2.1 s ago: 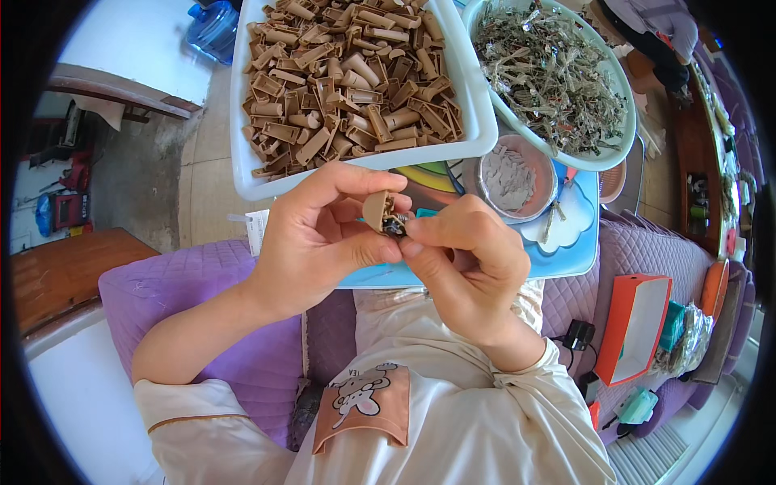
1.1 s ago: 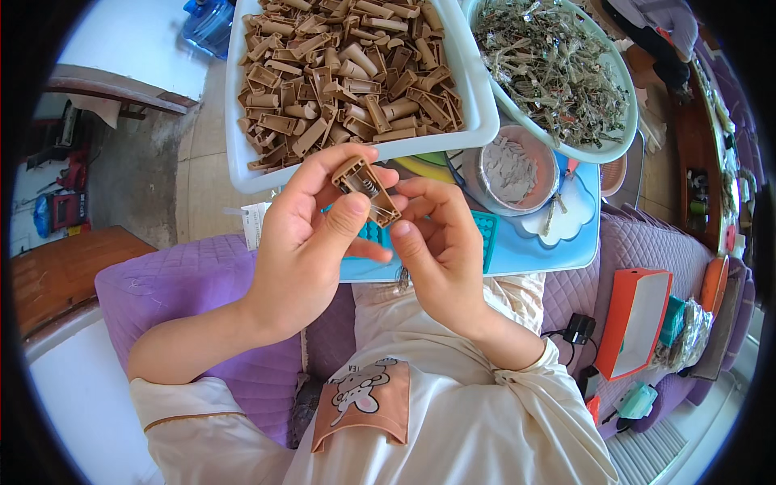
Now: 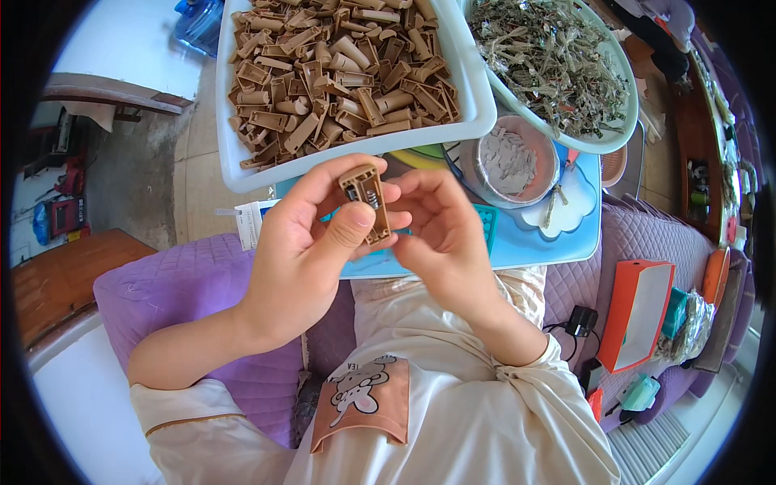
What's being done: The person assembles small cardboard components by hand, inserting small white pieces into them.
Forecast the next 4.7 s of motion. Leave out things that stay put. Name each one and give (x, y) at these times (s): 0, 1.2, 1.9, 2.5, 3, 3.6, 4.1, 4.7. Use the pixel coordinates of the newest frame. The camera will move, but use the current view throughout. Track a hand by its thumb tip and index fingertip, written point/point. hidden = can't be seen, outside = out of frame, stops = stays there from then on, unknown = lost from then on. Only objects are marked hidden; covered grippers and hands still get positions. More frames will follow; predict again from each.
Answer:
brown half-shell housing: (366, 204) (394, 241) (408, 262) (405, 269) (414, 276) (411, 276) (407, 280) (412, 276)
LED wire light module: (367, 199) (395, 227) (411, 252) (404, 271) (412, 279) (408, 279) (403, 283) (410, 280)
silver button battery: hidden (457, 224) (460, 242) hidden hidden hidden hidden hidden
silver button battery: hidden (459, 219) (459, 219) (459, 219) (472, 225) (426, 278) hidden hidden
silver button battery: hidden (461, 212) (461, 212) (461, 212) (461, 212) (461, 212) (461, 212) (458, 245)
left hand: (361, 198)/(373, 162) (402, 230)/(408, 212) (416, 257)/(426, 231) (405, 280)/(420, 270) (412, 290)/(427, 276) (413, 294)/(421, 276) (408, 293)/(420, 286) (415, 291)/(424, 279)
right hand: (390, 230)/(396, 185) (465, 228)/(477, 213) (458, 248)/(465, 240) (460, 236)/(479, 219) (469, 226)/(479, 217) (422, 287)/(432, 287) (464, 218)/(469, 205) (462, 250)/(470, 240)

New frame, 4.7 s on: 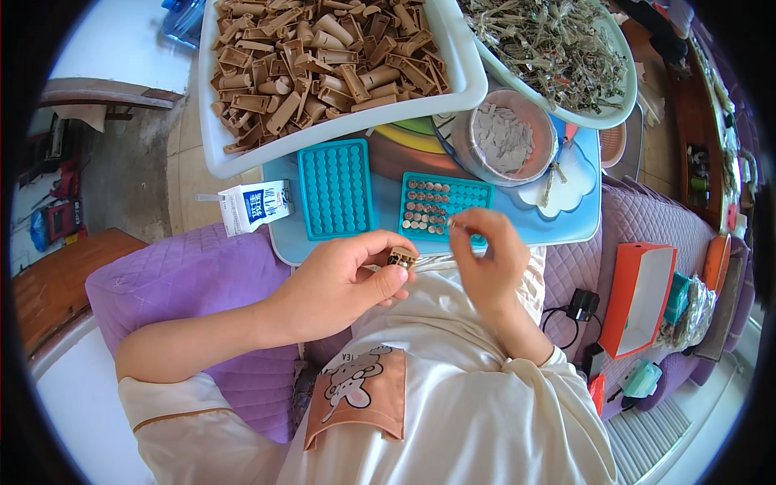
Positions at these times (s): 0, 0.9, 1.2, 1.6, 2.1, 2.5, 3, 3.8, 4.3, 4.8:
brown half-shell housing: (401, 257) (402, 257) (397, 267) (404, 287) (393, 262) (376, 217) (339, 174) (356, 190) (372, 238) (381, 213)
LED wire light module: (399, 261) (402, 261) (369, 239) (398, 290) (390, 264) (377, 219) (343, 177) (300, 128) (322, 140) (344, 162)
brown half-shell cover: hidden hidden hidden hidden (405, 51) (470, 102) (441, 168) (386, 194) (372, 221) (391, 206)
silver button battery: (451, 223) (409, 262) hidden hidden hidden hidden (341, 160) hidden hidden hidden
left hand: (403, 273)/(415, 260) (401, 276)/(408, 250) (399, 287)/(406, 262) (405, 300)/(417, 283) (392, 276)/(412, 261) (383, 237)/(403, 184) (316, 164)/(344, 122) (366, 228)/(363, 152) (394, 274)/(380, 188) (396, 243)/(393, 199)
right hand: (455, 229)/(464, 218) (416, 265)/(423, 263) (414, 279)/(416, 247) (354, 96)/(372, 70) (412, 67)/(410, 42) (484, 116)/(494, 106) (430, 197)/(439, 152) (368, 222)/(384, 182) (340, 241)/(345, 210) (347, 248)/(341, 251)

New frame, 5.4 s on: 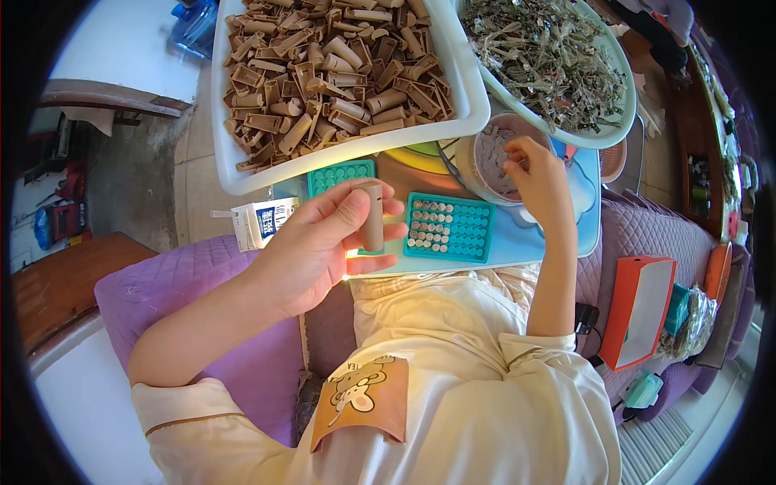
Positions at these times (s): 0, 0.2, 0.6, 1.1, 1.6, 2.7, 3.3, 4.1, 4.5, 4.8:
brown half-shell housing: (367, 219) (370, 225) (369, 231) (367, 227) (376, 241) (381, 247) (386, 252) (376, 248) stops
LED wire light module: (349, 267) (351, 262) (350, 269) (349, 294) (349, 299) (351, 302) (362, 292) (377, 279) stops
brown half-shell cover: (376, 219) (377, 225) (376, 231) (374, 227) (383, 241) (388, 248) (392, 252) (383, 248) stops
small white insulating tab: hidden hidden (499, 159) (493, 169) (400, 223) (403, 229) (405, 235) (392, 226) (394, 223) (391, 230)
left hand: (358, 187)/(388, 192) (361, 191)/(389, 199) (366, 200)/(393, 209) (358, 191)/(391, 211) (370, 203)/(402, 219) (374, 212)/(406, 218) (379, 214)/(412, 220) (372, 208)/(399, 227) (372, 209)/(400, 226) (375, 215)/(402, 231)
right hand: (506, 165)/(505, 150) (503, 159)/(500, 143) (508, 152)/(508, 147) (499, 165)/(496, 155) (423, 217)/(424, 211) (422, 224)/(423, 214) (422, 238)/(425, 228) (407, 226)/(411, 217) (403, 223)/(407, 214) (400, 224)/(402, 218)

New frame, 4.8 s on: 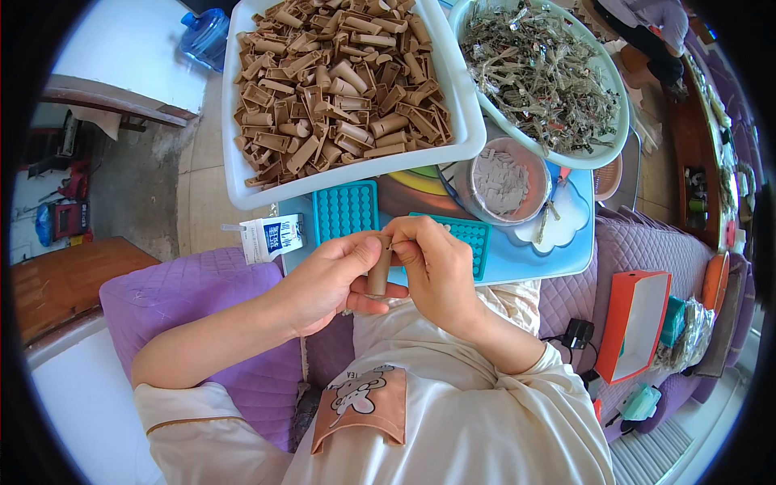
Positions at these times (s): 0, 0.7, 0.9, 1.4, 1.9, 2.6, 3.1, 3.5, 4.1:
brown half-shell housing: (375, 267) (383, 284) (454, 288) hidden hidden hidden hidden hidden hidden
LED wire light module: (372, 297) (402, 300) (410, 301) hidden hidden hidden hidden hidden hidden
brown half-shell cover: (381, 267) (389, 287) (454, 284) hidden hidden hidden hidden hidden hidden
left hand: (376, 233)/(401, 249) (389, 257)/(406, 266) (393, 262)/(401, 246) (384, 322)/(371, 326) (318, 413)/(326, 396) (347, 430)/(354, 372) (367, 423)/(361, 393) (321, 448)/(324, 431) (330, 443)/(335, 426)
right hand: (399, 242)/(401, 236) (407, 274)/(408, 249) (473, 301)/(472, 269) (659, 166)/(660, 163) (465, 94)/(480, 45) (289, 50)/(273, 42) (302, 3)/(294, 7) (278, 21)/(283, 19) (300, 26)/(312, 37)

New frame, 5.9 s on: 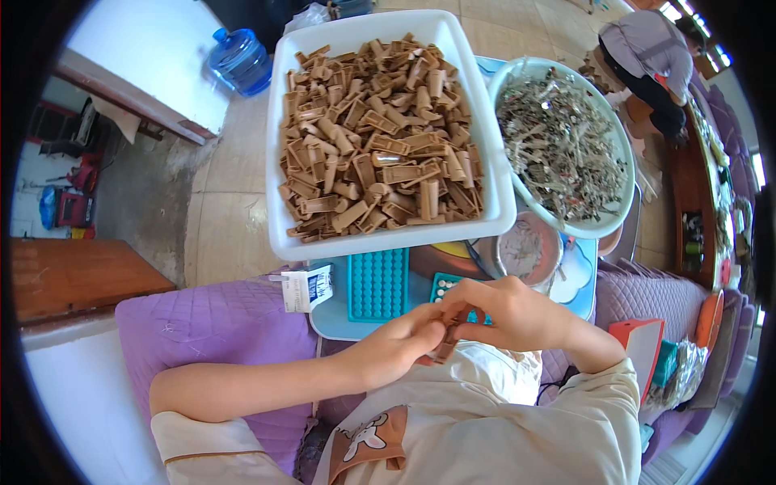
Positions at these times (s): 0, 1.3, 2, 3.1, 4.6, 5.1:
brown half-shell housing: (446, 341) (436, 338) (434, 307) (436, 326) (422, 293) (432, 298)
LED wire light module: hidden (633, 128) (450, 315) (445, 335) (425, 290) (434, 294)
left hand: (442, 315)/(456, 312) (442, 341)/(453, 330) (444, 333)/(447, 282) (436, 353)/(449, 302) (427, 286)/(435, 264) (438, 296)/(443, 270)
right hand: (465, 324)/(451, 299) (639, 128)/(633, 92) (449, 322)/(461, 312) (448, 340)/(460, 336) (435, 317)/(444, 296) (443, 308)/(448, 286)

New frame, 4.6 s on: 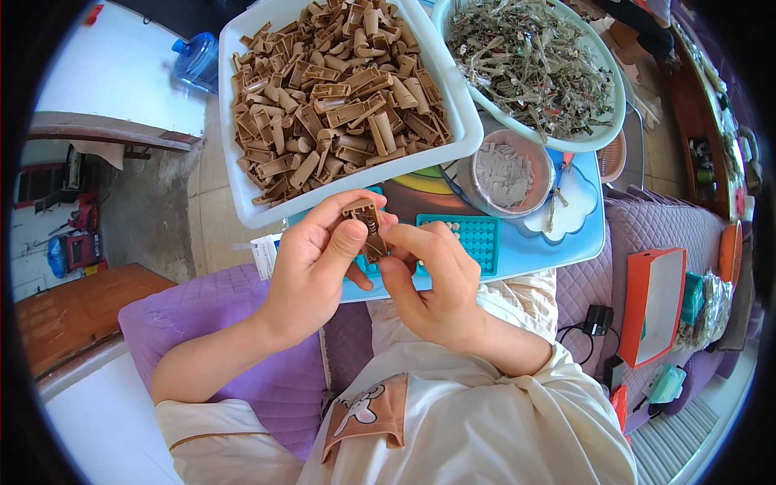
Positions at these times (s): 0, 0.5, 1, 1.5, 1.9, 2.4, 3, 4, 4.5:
brown half-shell housing: (366, 230) (383, 235) (367, 224) (359, 219) (359, 220) (374, 231) (361, 198) (381, 242) (398, 259)
LED wire light module: (369, 227) (384, 231) (369, 222) (359, 214) (361, 217) (377, 234) (364, 202) (382, 235) (400, 251)
left hand: (362, 219)/(380, 197) (382, 231)/(394, 203) (364, 227)/(375, 191) (354, 223)/(360, 185) (343, 211)/(363, 185) (378, 240)/(384, 203) (363, 207)/(366, 169) (381, 234)/(398, 210) (403, 257)/(411, 230)
right hand: (393, 258)/(389, 229) (403, 247)/(395, 218) (392, 254)/(399, 207) (395, 250)/(406, 214) (390, 242)/(396, 208) (383, 256)/(379, 218) (365, 218)/(358, 188) (473, 229)/(462, 216) (471, 235)/(464, 216)

